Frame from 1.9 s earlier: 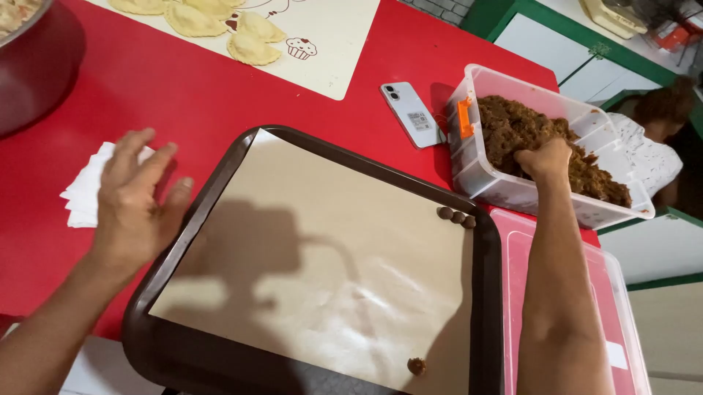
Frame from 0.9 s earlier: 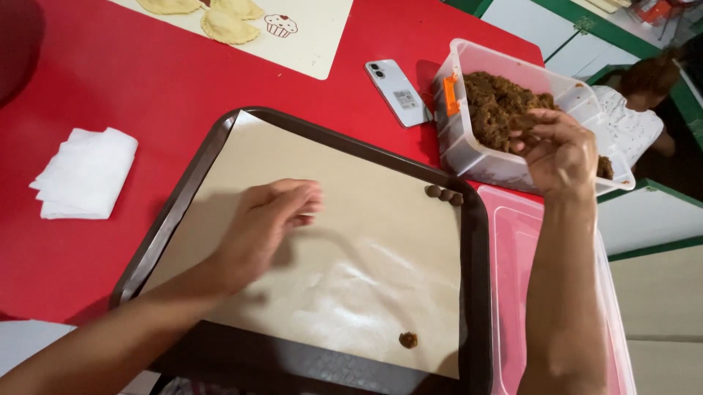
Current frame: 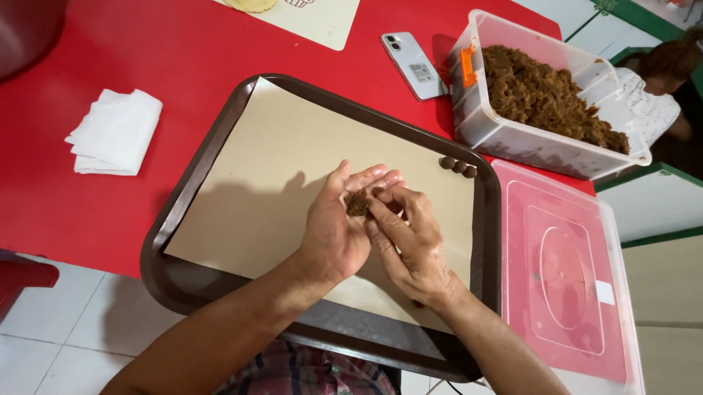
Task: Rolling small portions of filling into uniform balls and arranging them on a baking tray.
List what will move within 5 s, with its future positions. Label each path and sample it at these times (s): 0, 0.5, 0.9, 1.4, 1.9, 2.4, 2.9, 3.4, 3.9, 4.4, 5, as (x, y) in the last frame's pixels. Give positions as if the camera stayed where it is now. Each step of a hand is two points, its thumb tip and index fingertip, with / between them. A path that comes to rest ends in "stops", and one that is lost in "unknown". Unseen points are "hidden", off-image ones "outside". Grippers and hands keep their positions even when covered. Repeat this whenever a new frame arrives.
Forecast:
brown filling ball: (357, 203) (366, 220) (367, 236) (359, 239) (352, 242) hidden hidden hidden hidden hidden hidden
left hand: (346, 159)/(382, 171) (349, 171)/(395, 181) (356, 177)/(401, 184) (348, 177)/(390, 159) (331, 181)/(387, 192) (337, 195)/(376, 172) (342, 213)/(348, 215) (320, 181)/(361, 160) (319, 188)/(373, 176) (315, 188)/(354, 169) (321, 194)/(354, 167)
right hand: (371, 222)/(368, 203) (380, 233)/(380, 214) (374, 227)/(374, 180) (306, 289)/(291, 199) (396, 239)/(353, 154) (319, 266)/(303, 174) (338, 321)/(291, 215) (322, 255)/(302, 176) (330, 276)/(304, 174) (317, 223)/(304, 150) (319, 239)/(291, 169)

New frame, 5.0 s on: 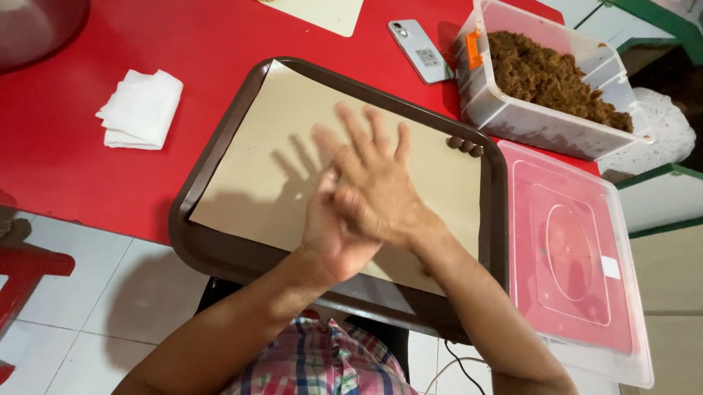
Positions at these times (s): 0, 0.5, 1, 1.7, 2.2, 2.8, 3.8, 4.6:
brown filling ball: hidden (351, 219) (374, 167) (377, 166) (378, 166) (390, 175) hidden (368, 219)
left hand: (341, 162)/(371, 137) (344, 175)/(379, 192) (335, 139)/(375, 150) (340, 139)/(382, 149) (342, 139)/(384, 150) (352, 149)/(394, 159) (357, 170)/(385, 169) (359, 170)/(391, 181)
right hand: (338, 208)/(312, 140) (510, 84)/(510, 69) (506, 94)/(516, 96) (519, 98)/(520, 99) (526, 83)/(529, 79) (422, 151)/(413, 146) (333, 195)/(316, 136) (375, 192)/(352, 110)

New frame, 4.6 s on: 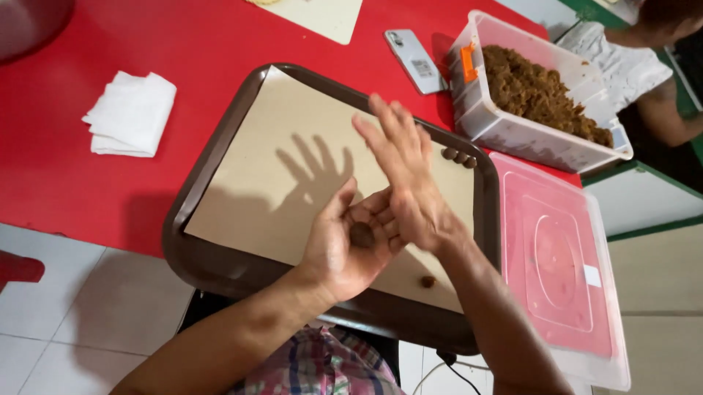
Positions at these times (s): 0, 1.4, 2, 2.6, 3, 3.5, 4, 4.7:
brown filling ball: (361, 234) hidden hidden hidden (278, 196) (295, 196) (292, 203) (301, 182)
left hand: (353, 183)/(386, 196) (337, 215)/(347, 170) (308, 235)/(288, 176) (265, 162)/(322, 152) (255, 151)/(276, 160) (256, 154)/(309, 142) (286, 183)/(298, 179) (292, 165)/(306, 162)
right hand: (374, 212)/(350, 127) (300, 223)/(285, 147) (313, 224)/(290, 146) (257, 271)/(197, 197) (289, 158)/(266, 99) (291, 210)/(277, 180) (301, 202)/(290, 171) (302, 183)/(293, 173)

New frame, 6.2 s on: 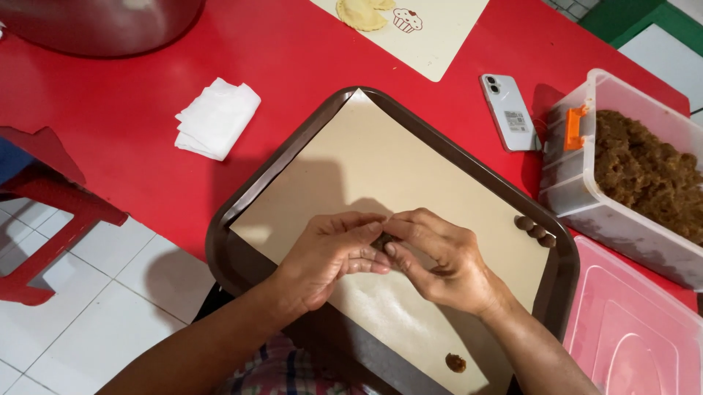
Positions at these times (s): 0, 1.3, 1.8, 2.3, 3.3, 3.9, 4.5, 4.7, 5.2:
brown filling ball: (381, 238) (383, 246) (385, 249) (393, 242) (393, 226) (391, 231) (388, 234) (377, 236) (362, 251)
left hand: (381, 226)/(390, 227) (389, 223)/(388, 250) (390, 224)/(381, 256) (391, 222)/(404, 252) (384, 218)/(397, 203) (384, 218)/(400, 204) (381, 218)/(401, 218) (377, 212)/(397, 224) (363, 199)/(411, 213)
right hand: (386, 242)/(380, 232) (396, 251)/(389, 250) (401, 251)/(396, 253) (415, 243)/(413, 237) (393, 239)/(395, 221) (392, 239)/(391, 230) (405, 238)/(405, 229) (481, 200)/(484, 187) (627, 172)/(640, 159)

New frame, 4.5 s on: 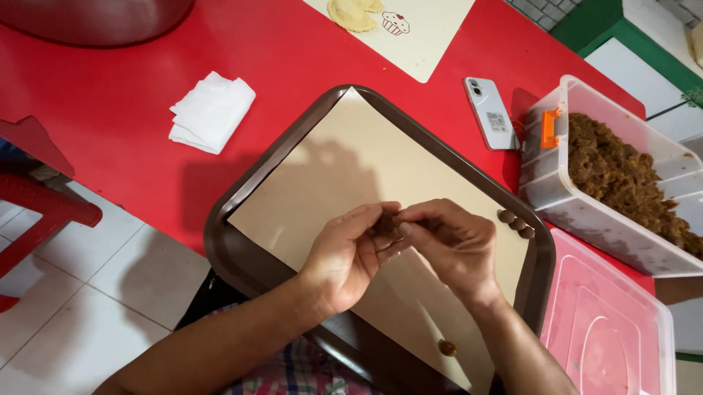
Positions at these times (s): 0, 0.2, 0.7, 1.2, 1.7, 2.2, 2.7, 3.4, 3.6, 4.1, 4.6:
brown filling ball: (384, 224) (374, 226) (361, 239) (369, 239) (305, 210) (314, 212) hidden hidden hidden hidden hidden
left hand: (377, 209)/(396, 209) (374, 203)/(394, 214) (361, 189)/(408, 203) (360, 185)/(412, 197) (291, 162)/(341, 168) (291, 165)/(346, 168) (336, 175)/(390, 178) (362, 248)/(351, 160) (354, 187)/(380, 184) (357, 197)/(415, 196) (349, 254)/(347, 197)
right hand: (402, 226)/(402, 217) (471, 191)/(474, 178) (596, 168)/(607, 157) (597, 188)/(603, 170) (377, 241)/(382, 192) (378, 252)/(383, 195) (351, 264)/(324, 187) (381, 234)/(351, 156) (355, 247)/(336, 168) (390, 226)/(362, 142) (358, 247)/(347, 165)

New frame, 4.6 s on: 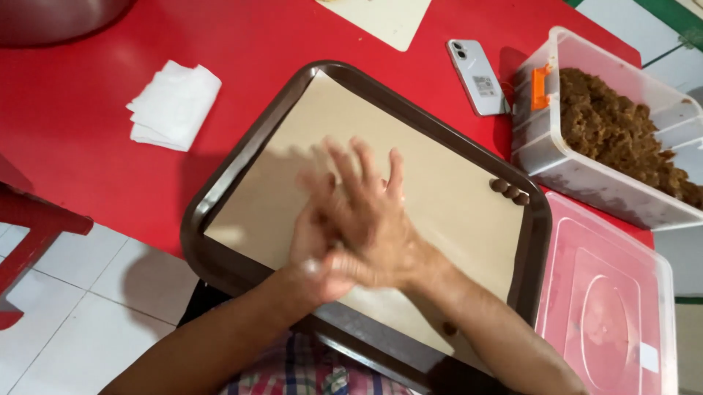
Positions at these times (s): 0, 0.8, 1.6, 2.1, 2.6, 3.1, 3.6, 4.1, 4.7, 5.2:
left hand: (330, 247)/(323, 187) (336, 175)/(411, 192) (344, 177)/(403, 196) (349, 178)/(398, 193) (354, 178)/(393, 187) (344, 171)/(382, 163) (349, 175)/(360, 176) (310, 186)/(326, 149) (296, 249)/(291, 167) (321, 255)/(309, 204)
right hand: (337, 240)/(320, 152) (577, 138)/(568, 132) (591, 118)/(596, 126) (413, 215)/(403, 207) (387, 231)/(378, 218) (333, 284)/(286, 207) (353, 226)/(328, 129) (359, 258)/(318, 163) (317, 290)/(325, 184) (348, 208)/(365, 158)

